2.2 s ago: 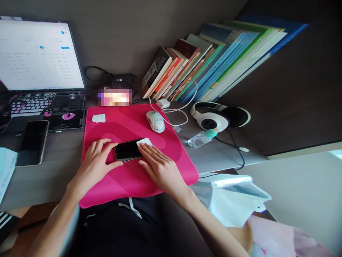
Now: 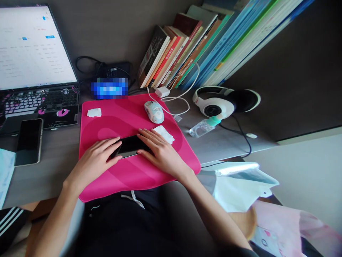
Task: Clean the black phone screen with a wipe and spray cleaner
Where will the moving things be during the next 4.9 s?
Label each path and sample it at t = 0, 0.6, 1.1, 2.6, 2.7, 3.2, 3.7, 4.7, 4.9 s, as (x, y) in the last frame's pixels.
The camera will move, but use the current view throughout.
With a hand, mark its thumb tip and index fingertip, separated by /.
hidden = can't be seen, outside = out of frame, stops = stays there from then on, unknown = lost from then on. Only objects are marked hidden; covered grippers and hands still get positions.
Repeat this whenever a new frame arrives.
right hand: (139, 151)/(134, 134) (138, 152)/(135, 134) (138, 152)/(134, 134) (138, 151)/(135, 134) (138, 151)/(135, 134) (138, 151)/(135, 129) (138, 152)/(136, 127) (137, 151)/(134, 131) (137, 151)/(135, 131)

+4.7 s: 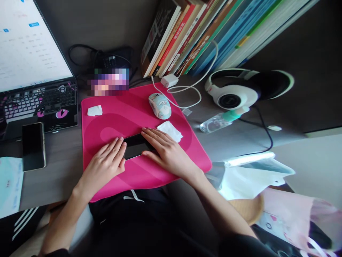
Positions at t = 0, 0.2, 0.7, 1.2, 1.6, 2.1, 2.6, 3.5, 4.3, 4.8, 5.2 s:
white folded wipe: (170, 131) (170, 131) (165, 130) (165, 133) (154, 139) (148, 129) (149, 140) (146, 133) (146, 134) (146, 134) (147, 137)
left hand: (119, 159)/(128, 144) (119, 157)/(128, 143) (111, 145)/(118, 139) (107, 140)/(103, 126) (124, 164)/(113, 141) (122, 160)/(114, 142) stops
right hand: (143, 153)/(138, 131) (143, 152)/(139, 131) (167, 143)/(159, 130) (174, 146)/(165, 135) (151, 164)/(149, 146) (145, 153)/(139, 133) (150, 162)/(140, 144) (144, 152)/(138, 132) (144, 152)/(138, 132) (144, 152)/(138, 132) (144, 159)/(139, 137)

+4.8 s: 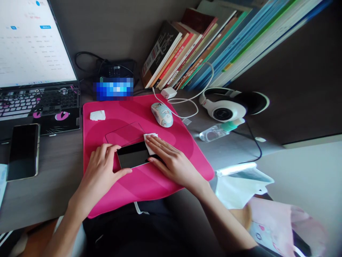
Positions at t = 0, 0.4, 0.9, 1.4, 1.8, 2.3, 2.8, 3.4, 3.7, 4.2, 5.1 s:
black phone: (136, 154) (136, 154) (136, 154) (138, 154) (137, 154) (139, 152) (141, 151) (142, 149) (141, 151) (138, 153) (139, 153)
white folded wipe: (151, 141) (152, 143) (151, 141) (154, 154) (147, 150) (137, 145) (129, 155) (124, 151) (131, 161) (156, 146) (156, 141)
left hand: (127, 168)/(120, 149) (127, 166)/(119, 148) (127, 166)/(120, 148) (127, 167)/(120, 148) (128, 166)/(120, 148) (125, 166)/(120, 149) (123, 169)/(119, 150) (120, 165)/(118, 148) (121, 166)/(120, 149) (128, 168)/(120, 147) (128, 168)/(120, 147)
right hand: (150, 159)/(147, 137) (150, 167)/(149, 142) (148, 164)/(147, 140) (151, 179)/(150, 152) (141, 178)/(141, 149) (130, 170)/(128, 146) (127, 181)/(122, 159) (122, 181)/(117, 158) (135, 189)/(126, 167) (157, 164)/(152, 145) (152, 164)/(149, 141)

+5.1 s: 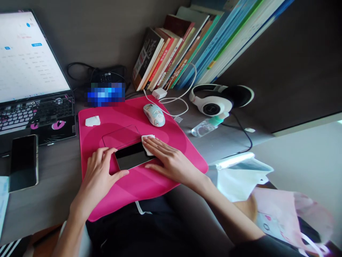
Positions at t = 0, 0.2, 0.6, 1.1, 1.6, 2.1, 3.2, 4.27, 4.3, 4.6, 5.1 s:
white folded wipe: (149, 142) (149, 142) (152, 145) (171, 141) (164, 140) stops
clear screen protector: (121, 137) (121, 137) (121, 137) (121, 137) (121, 137) (123, 136) (143, 152) (138, 156) (138, 157) (137, 158) (136, 159)
left hand: (125, 170)/(116, 150) (125, 170)/(116, 150) (125, 169)/(117, 150) (126, 171)/(117, 151) (111, 158)/(108, 141) (111, 147)/(112, 131) (118, 145)/(122, 149) (126, 172)/(117, 152) (126, 172)/(117, 151) (126, 175)/(118, 152) (124, 174)/(117, 154)
right hand: (148, 164)/(142, 142) (148, 162)/(143, 139) (150, 161)/(144, 144) (178, 148)/(167, 139) (167, 147)/(159, 134) (162, 149)/(158, 131) (158, 164)/(159, 131) (155, 163)/(147, 137) (155, 164)/(146, 138) (150, 166)/(141, 139) (150, 167)/(141, 141)

